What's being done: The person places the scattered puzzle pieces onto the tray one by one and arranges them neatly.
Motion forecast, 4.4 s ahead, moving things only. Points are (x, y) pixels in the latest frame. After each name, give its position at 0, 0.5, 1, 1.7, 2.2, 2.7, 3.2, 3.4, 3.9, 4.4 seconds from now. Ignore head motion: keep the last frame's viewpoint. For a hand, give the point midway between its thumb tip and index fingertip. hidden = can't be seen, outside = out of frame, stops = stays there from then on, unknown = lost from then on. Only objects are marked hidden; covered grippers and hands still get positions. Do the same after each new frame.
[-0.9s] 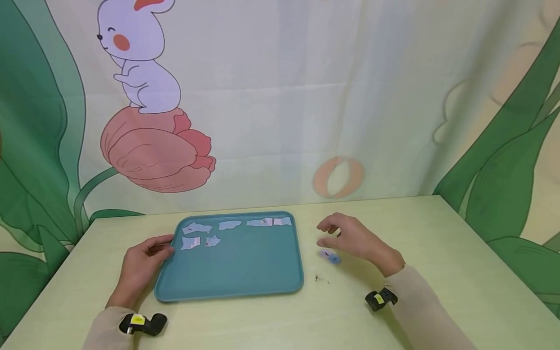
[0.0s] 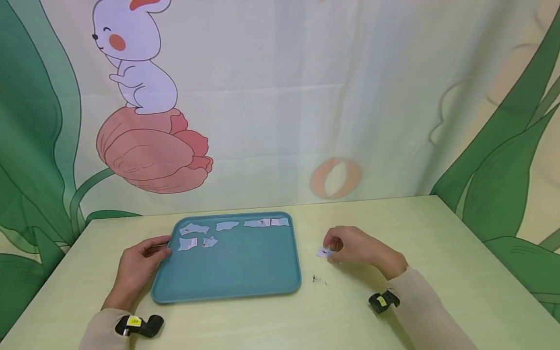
white and blue puzzle piece with a red mark: (326, 254) (326, 252) (326, 251) (321, 243) (297, 235) (266, 229) (246, 229) (241, 231) (234, 236) (232, 238)
right hand: (323, 248) (327, 247) (328, 246) (322, 239) (299, 233) (271, 227) (251, 226) (247, 227) (240, 232) (239, 233)

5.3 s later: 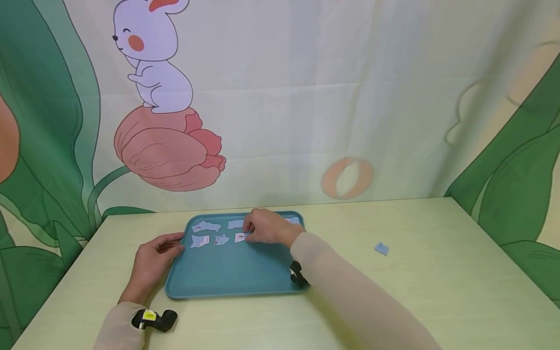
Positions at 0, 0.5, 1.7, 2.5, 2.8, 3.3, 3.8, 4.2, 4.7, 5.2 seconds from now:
small blue puzzle piece: (382, 249) (382, 249) (382, 249) (382, 249) (382, 249) (380, 248) (376, 243) (374, 242) (372, 241) (369, 240)
right hand: (248, 231) (262, 226) (340, 217) (365, 229) (371, 237) (372, 242) (367, 238) (366, 238) stops

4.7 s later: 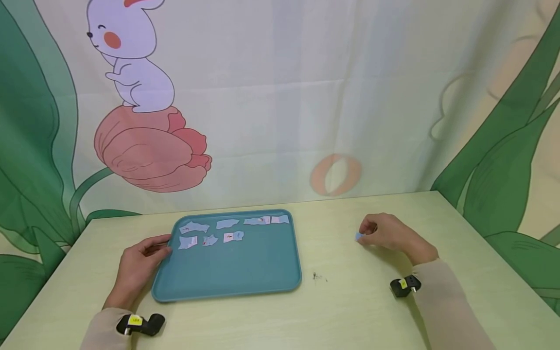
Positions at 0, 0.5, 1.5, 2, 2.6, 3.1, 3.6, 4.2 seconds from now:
small blue puzzle piece: (360, 236) (357, 235) (320, 226) (286, 226) (261, 232) (256, 232) stops
right hand: (353, 232) (351, 232) (316, 225) (284, 223) (260, 228) stops

